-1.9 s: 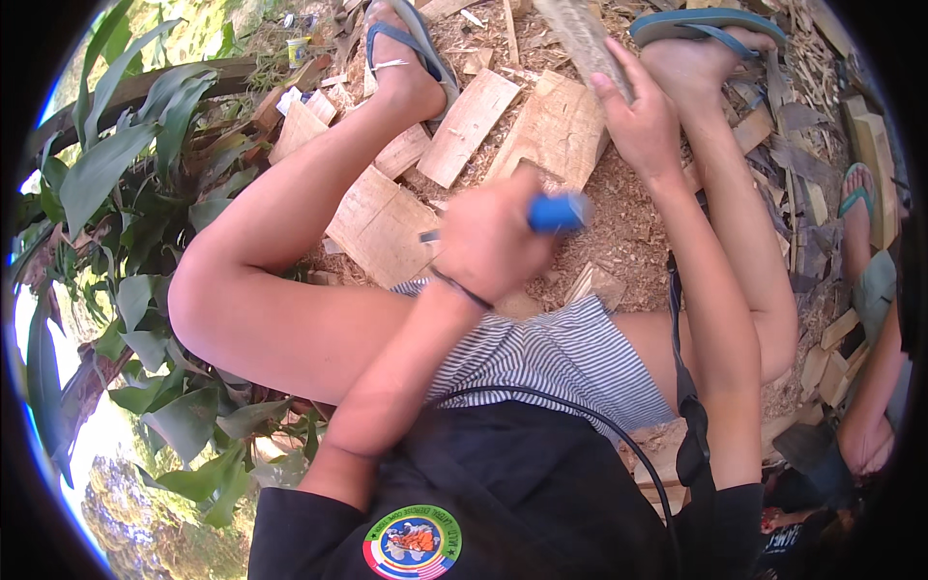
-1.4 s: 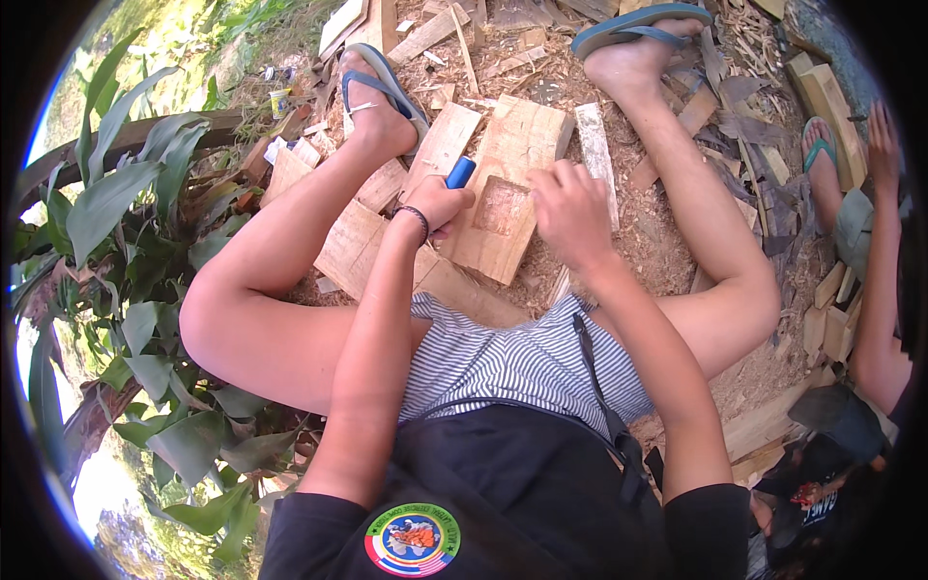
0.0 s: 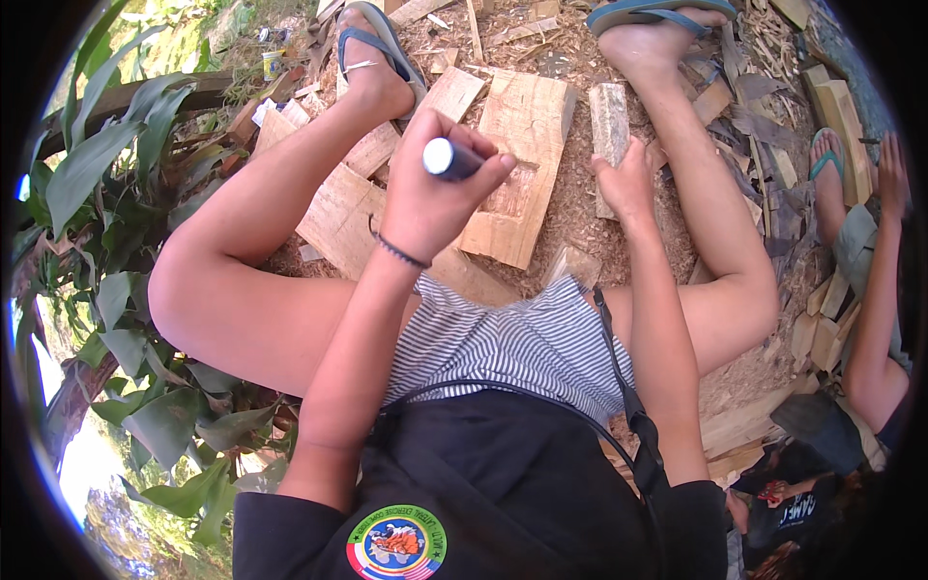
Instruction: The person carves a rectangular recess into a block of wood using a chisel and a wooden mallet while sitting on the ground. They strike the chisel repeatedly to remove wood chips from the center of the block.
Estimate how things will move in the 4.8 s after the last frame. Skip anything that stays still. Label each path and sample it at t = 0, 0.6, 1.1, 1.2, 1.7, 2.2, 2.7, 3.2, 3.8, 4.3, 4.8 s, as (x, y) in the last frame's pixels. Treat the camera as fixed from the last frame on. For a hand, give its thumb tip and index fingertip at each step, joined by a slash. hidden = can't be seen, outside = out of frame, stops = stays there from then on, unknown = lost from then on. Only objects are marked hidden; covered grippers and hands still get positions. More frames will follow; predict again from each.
blue-handled chisel: (460, 162) (443, 214) (479, 180) (494, 167) (462, 158) (433, 153) (456, 219) (453, 172) (461, 166) (436, 161) (412, 157)
wooden stick mallet: (610, 145) (559, 137) (557, 122) (571, 92) (493, 116) (543, 80) (551, 89) (550, 85) (555, 39) (430, 107) (533, 63)
left hand: (503, 157)/(464, 146) (465, 214)/(454, 202) (510, 176)/(497, 165) (519, 171)/(504, 158) (504, 156)/(492, 139) (468, 163)/(448, 149) (503, 193)/(483, 199) (491, 172)/(480, 172) (499, 167)/(482, 162) (481, 151)/(474, 139) (442, 158)/(426, 148)
right hand: (598, 156)/(632, 135) (548, 162)/(577, 135) (558, 158)/(594, 110) (584, 153)/(622, 74) (535, 164)/(557, 80) (525, 101)/(564, 78) (546, 107)/(567, 81) (548, 96)/(561, 83) (560, 76)/(581, 13) (471, 171)/(475, 57) (528, 70)/(550, 53)

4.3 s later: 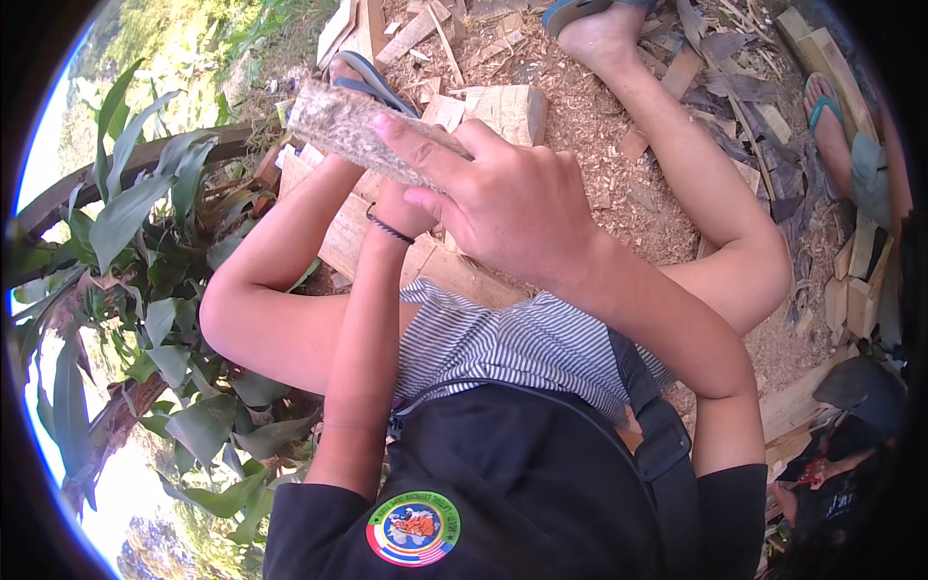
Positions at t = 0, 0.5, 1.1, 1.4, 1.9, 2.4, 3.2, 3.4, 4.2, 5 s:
blue-handled chisel: (422, 181) (402, 180) (424, 162) (445, 148) (470, 169) (464, 158) (453, 139) (436, 144) (419, 131) (401, 194)
wooden stick mallet: (380, 139) (506, 77) (490, 89) (496, 88) (498, 86) (443, 113) (482, 49) (506, 57) (515, 56) (505, 59)
left hand: (463, 166)/(454, 156) (429, 177)/(412, 171) (486, 153)/(451, 152) (471, 155)/(450, 133) (487, 183)/(491, 159) (484, 163)/(479, 135) (498, 120)/(478, 116) (482, 106)/(465, 114) (447, 52)/(437, 72) (400, 141)/(408, 174)
right hand: (421, 182)/(400, 94) (498, 85)/(521, 65) (492, 89)/(511, 71) (493, 87)/(515, 71) (493, 87)/(510, 69) (507, 174)/(490, 86) (493, 79)/(504, 46) (503, 72)/(522, 42) (509, 66)/(532, 47) (501, 73)/(525, 47)

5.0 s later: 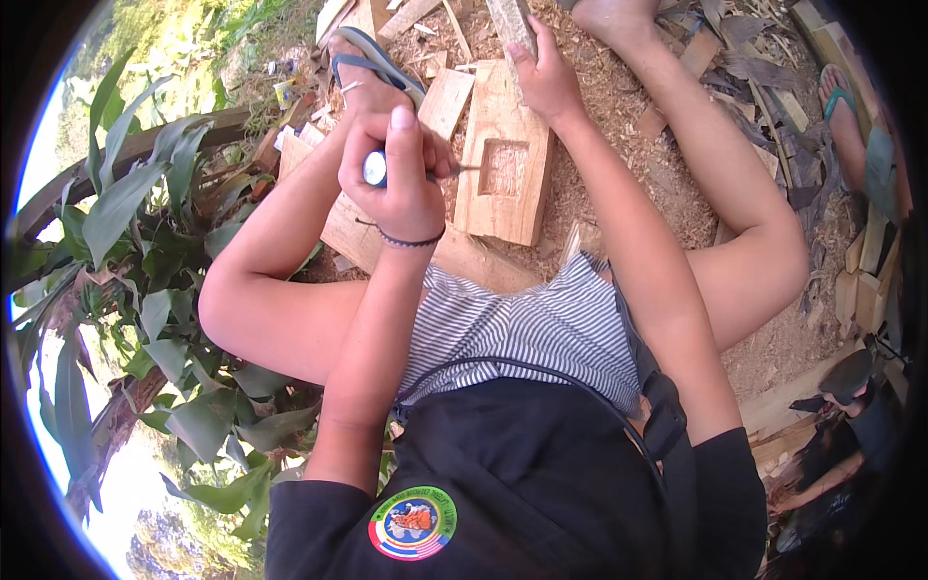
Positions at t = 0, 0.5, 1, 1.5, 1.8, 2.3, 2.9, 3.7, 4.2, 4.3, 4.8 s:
blue-handled chisel: (406, 170) (425, 208) (433, 206) (431, 168) (434, 102) (450, 94) (487, 80) (486, 71) (520, 63) stops
wooden stick mallet: (513, 32) (512, 29) (513, 29) (511, 32) (515, 34) (513, 37) (523, 49) (527, 47) hidden hidden hidden
left hand: (404, 111)/(414, 147) (396, 171)/(418, 186) (419, 174)/(436, 189) (435, 109)/(440, 131) (457, 58)/(407, 66) (449, 51)/(425, 38) (514, 15)/(505, 32) (502, 20)/(480, 22) (527, 37)/(511, 23) (527, 32)/(508, 13) (524, 41)/(506, 15)
right hand: (510, 46)/(534, 20) (509, 42)/(532, 17) (511, 46)/(534, 20) (506, 49)/(530, 24) (508, 46)/(532, 18) (516, 52)/(532, 21) (515, 48)/(533, 20) (520, 41)/(532, 17) outside outside outside

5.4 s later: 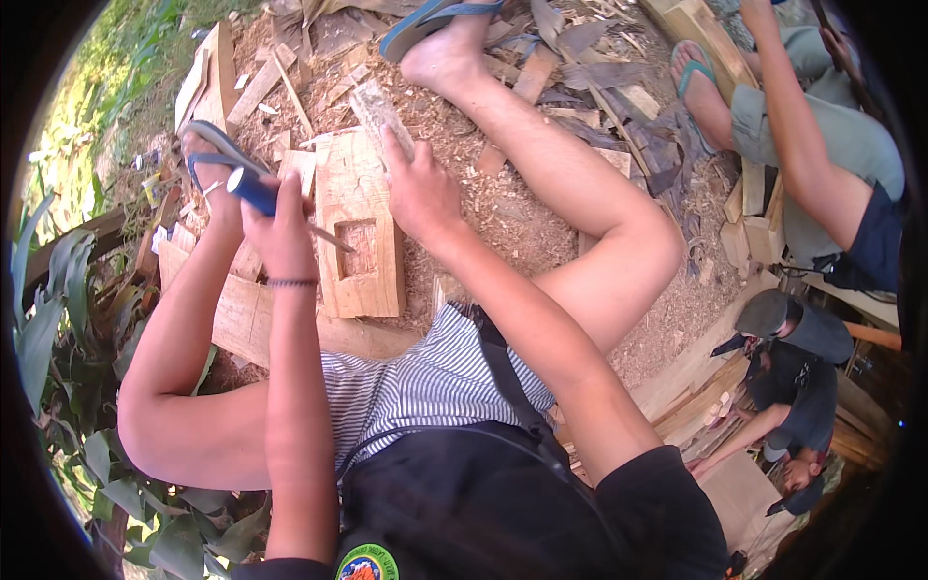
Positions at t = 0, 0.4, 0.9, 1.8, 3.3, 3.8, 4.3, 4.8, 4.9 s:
blue-handled chisel: (283, 212) (255, 272) (273, 281) (293, 238) (268, 207) (298, 200) (351, 184) (257, 210) (275, 210)
wooden stick mallet: (384, 126) (429, 137) (431, 139) (427, 130) (387, 97) (379, 167) (292, 173) (387, 154) (370, 174)
left hand: (291, 174)/(280, 184) (251, 247)/(253, 244) (267, 272)/(252, 266) (322, 244)/(304, 217) (301, 206)/(285, 190) (328, 203)/(314, 191) (378, 203)/(361, 179) (283, 203)/(273, 192) (299, 209)/(286, 195)
right hand: (404, 174)/(387, 133) (446, 173)/(437, 140) (436, 177)/(442, 140) (439, 166)/(444, 129) (387, 115)/(381, 54) (379, 175)/(371, 119) (308, 212)/(261, 108) (376, 161)/(354, 70) (373, 187)/(354, 100)

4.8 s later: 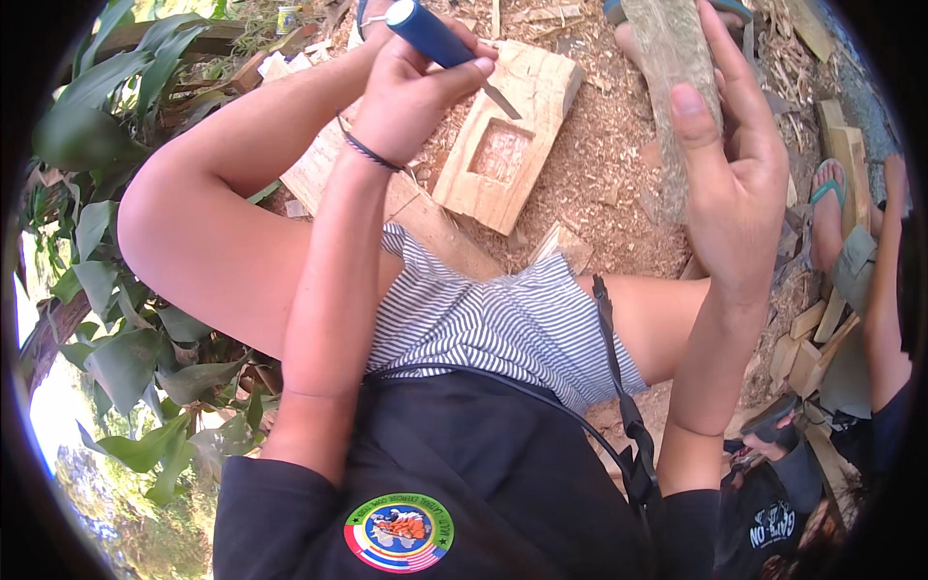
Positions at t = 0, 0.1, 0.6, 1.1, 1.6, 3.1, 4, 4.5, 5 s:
blue-handled chisel: (455, 57) (475, 68) (502, 79) (535, 89) (558, 65) (565, 63) (482, 56) (489, 60) (496, 64)
wooden stick mallet: (679, 87) (642, 91) (616, 93) (614, 59) (690, 48) hidden (635, 57) (636, 68) (630, 71)
left hand: (488, 67)/(483, 51) (500, 81)/(496, 62) (532, 104)/(527, 80) (558, 114)/(552, 95) (579, 94)/(570, 66) (568, 93)/(564, 68) (508, 69)/(499, 50) (514, 77)/(504, 55) (520, 83)/(514, 64)
right hand: (680, 84)/(683, 11) (646, 102)/(661, 30) (614, 103)/(632, 32) (632, 91)/outside (653, 36)/outside (632, 38)/outside (638, 46)/outside (639, 57)/outside (626, 49)/outside

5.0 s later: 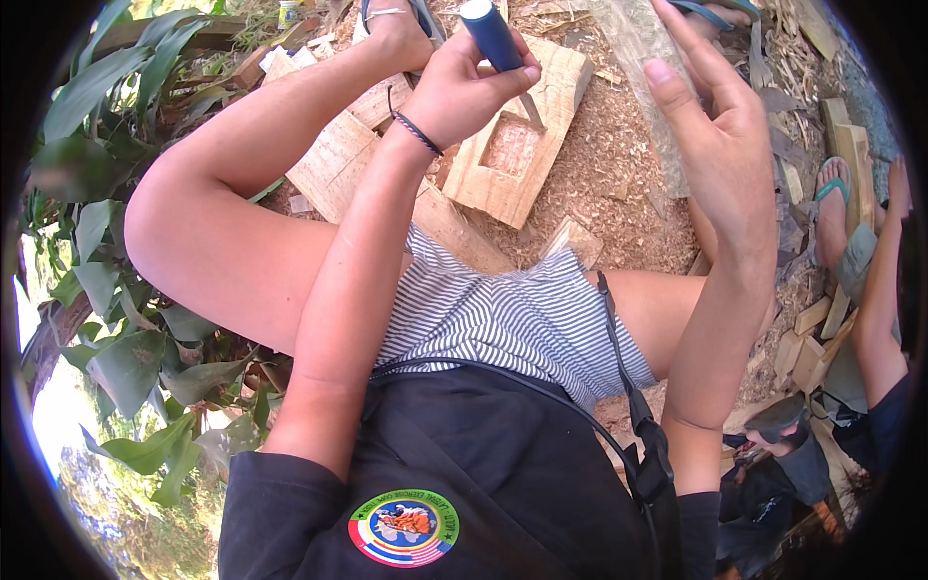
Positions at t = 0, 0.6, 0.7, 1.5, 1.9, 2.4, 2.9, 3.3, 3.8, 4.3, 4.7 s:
blue-handled chisel: (505, 55) (564, 56) (568, 52) (524, 41) (523, 45) (545, 58) (551, 47) (559, 41) (469, 178) (488, 118) (494, 118)
wooden stick mallet: (647, 65) outside outside (642, 58) (660, 68) (580, 18) (593, 6) (659, 3) (569, 80) (598, 68) (595, 69)
left hand: (530, 74)/(523, 55) (581, 85)/(569, 55) (584, 84)/(572, 53) (551, 58)/(540, 39) (550, 61)/(536, 42) (568, 79)/(566, 67) (581, 74)/(572, 46) (573, 68)/(563, 48) (499, 179)/(499, 175) (510, 129)/(502, 112) (524, 134)/(522, 117)
right hand: (645, 44)/outside outside outside (632, 8)/outside (640, 10)/outside (611, 20)/outside outside outside (579, 73)/(580, 39) (601, 69)/(604, 29) (601, 71)/(601, 32)

